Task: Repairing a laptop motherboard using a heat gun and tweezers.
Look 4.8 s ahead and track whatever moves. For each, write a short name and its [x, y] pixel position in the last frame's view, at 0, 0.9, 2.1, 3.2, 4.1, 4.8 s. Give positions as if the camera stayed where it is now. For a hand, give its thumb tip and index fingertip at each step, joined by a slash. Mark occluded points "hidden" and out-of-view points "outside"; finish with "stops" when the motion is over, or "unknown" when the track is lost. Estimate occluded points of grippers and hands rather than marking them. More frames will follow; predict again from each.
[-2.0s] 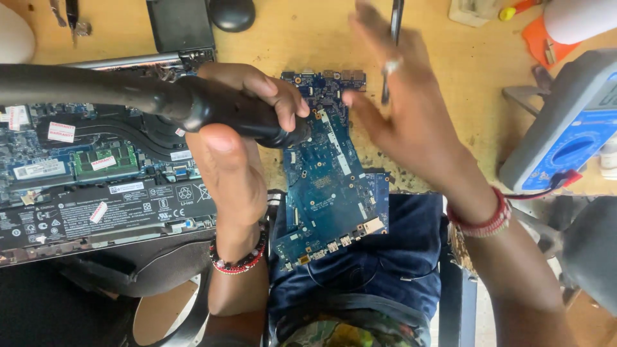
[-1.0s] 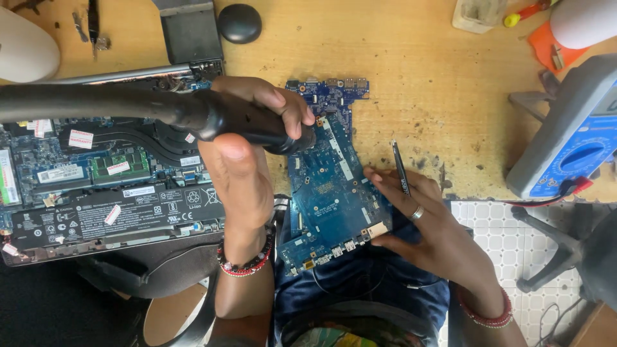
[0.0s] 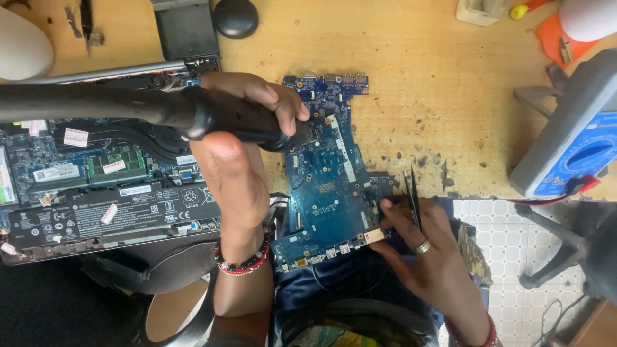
black tweezers: [414, 198] [446, 206] [366, 175] [361, 174] [357, 171] [357, 171]
left hand: [220, 135]/[267, 98] [227, 138]/[268, 100] [225, 142]/[268, 104] stops
right hand: [375, 249]/[380, 201] [428, 205]/[437, 161] [360, 183]/[358, 171] [360, 182]/[357, 173] [357, 181]/[351, 180] [355, 181]/[351, 180]

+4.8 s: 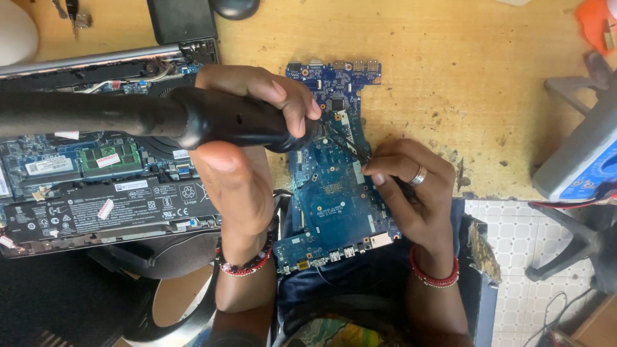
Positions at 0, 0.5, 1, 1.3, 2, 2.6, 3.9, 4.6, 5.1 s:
black heat gun with hose: [239, 120] [236, 121] [237, 118] [233, 120] [237, 128] [247, 123] [251, 106] [242, 109] [244, 103]
black tweezers: [370, 164] [370, 168] [372, 170] [432, 144] [406, 213] [405, 210] [454, 129] [413, 142] [417, 158]
left hand: [218, 156]/[273, 94] [217, 154]/[271, 94] [216, 148]/[271, 93] [213, 153]/[268, 96] [217, 164]/[274, 102] [227, 164]/[279, 98] [254, 127]/[282, 71] stops
right hand: [368, 175]/[363, 174] [367, 179]/[362, 178] [367, 182]/[364, 181] [402, 184]/[387, 167] [337, 262]/[363, 209] [330, 260]/[362, 203] [468, 150]/[451, 106] [410, 151]/[416, 140] [395, 161]/[415, 150]

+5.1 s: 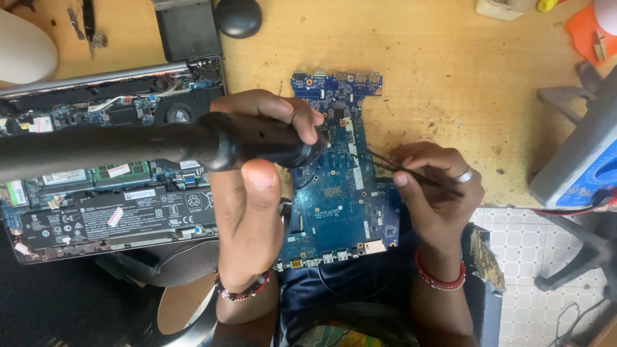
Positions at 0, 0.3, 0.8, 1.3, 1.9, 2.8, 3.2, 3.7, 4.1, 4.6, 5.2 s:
black tweezers: [413, 173] [394, 174] [385, 170] [384, 169] [383, 171] stops
left hand: [263, 161]/[287, 105] [265, 161]/[286, 104] [268, 166]/[289, 108] [265, 163]/[285, 104] [270, 165]/[289, 106] [283, 159]/[284, 111] [274, 161]/[274, 108] [269, 155]/[271, 106] [269, 154]/[270, 107] [269, 154]/[273, 108] [271, 154]/[275, 108]
right hand: [393, 176]/[411, 167] [385, 181]/[398, 176] [378, 179]/[390, 173] stops

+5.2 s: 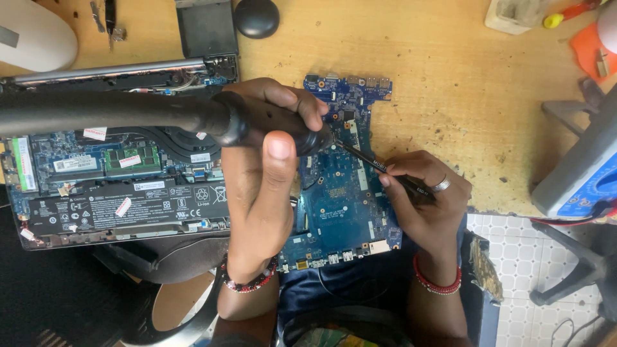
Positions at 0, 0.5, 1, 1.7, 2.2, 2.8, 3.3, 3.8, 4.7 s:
right hand: [377, 178]/[390, 174] [377, 177]/[390, 173] [377, 178]/[389, 174] [377, 178]/[389, 175] [378, 177]/[389, 173] [377, 176]/[381, 171] [375, 177]/[379, 170] [378, 176]/[378, 172] [374, 178]/[375, 175]

